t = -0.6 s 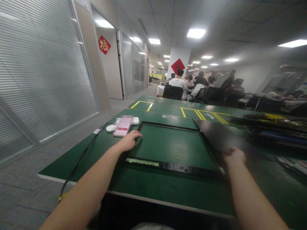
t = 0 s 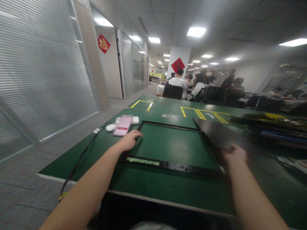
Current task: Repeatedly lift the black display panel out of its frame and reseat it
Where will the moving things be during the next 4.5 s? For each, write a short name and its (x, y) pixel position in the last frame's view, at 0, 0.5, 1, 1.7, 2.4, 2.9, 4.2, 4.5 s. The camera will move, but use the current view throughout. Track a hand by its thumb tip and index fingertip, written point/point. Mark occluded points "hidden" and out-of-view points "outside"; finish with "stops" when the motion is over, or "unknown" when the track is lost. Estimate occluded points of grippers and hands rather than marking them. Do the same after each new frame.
black display panel: (217, 135) (218, 132) (191, 133) (166, 134) (166, 135) (166, 134) (170, 137) (170, 137)
left hand: (134, 141)/(143, 137) (136, 137)/(142, 134) (139, 127)/(140, 125) (132, 127)/(133, 124) (134, 129)/(137, 124) (135, 128)/(135, 124) (139, 133)/(139, 128) (140, 133)/(140, 129)
right hand: (230, 145)/(233, 143) (233, 140)/(235, 136) (232, 139)/(230, 136) (207, 143)/(205, 143) (209, 143)/(207, 140) (208, 144)/(207, 139) (214, 140)/(211, 139) (215, 140)/(212, 139)

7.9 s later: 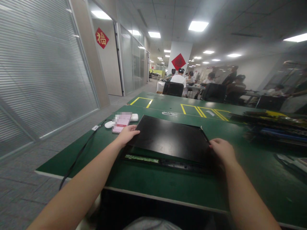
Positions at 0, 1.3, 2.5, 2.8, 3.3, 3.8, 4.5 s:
left hand: (143, 132)/(142, 129) (140, 133)/(139, 129) (142, 132)/(140, 128) (140, 135)/(139, 134) (139, 138)/(138, 136) (141, 139)/(141, 135) (148, 156)/(154, 145)

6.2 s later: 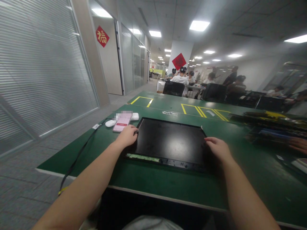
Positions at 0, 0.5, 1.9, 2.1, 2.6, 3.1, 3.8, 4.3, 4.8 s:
left hand: (137, 133)/(139, 131) (134, 134)/(139, 133) (133, 134)/(139, 127) (133, 134)/(140, 129) (134, 134)/(141, 129) (136, 130)/(139, 123) (142, 131)/(138, 124) (142, 132)/(141, 124) (143, 129)/(142, 121)
right hand: (207, 142)/(204, 141) (206, 145)/(201, 143) (209, 146)/(208, 144) stops

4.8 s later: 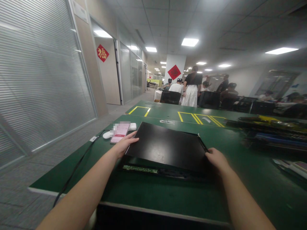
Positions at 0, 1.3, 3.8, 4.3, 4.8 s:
black display panel: (168, 144) (168, 144) (218, 137) (219, 141) (220, 144)
left hand: (140, 140)/(139, 131) (140, 140)/(140, 131) (142, 148)/(144, 142) (142, 150)/(143, 144) (142, 151)/(144, 145)
right hand: (207, 153)/(207, 152) (207, 153)/(207, 152) (239, 146)/(239, 145) unknown

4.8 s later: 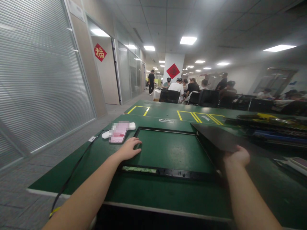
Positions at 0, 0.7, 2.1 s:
right hand: (236, 146)/(239, 147) (229, 146)/(231, 145) (227, 149)/(231, 148)

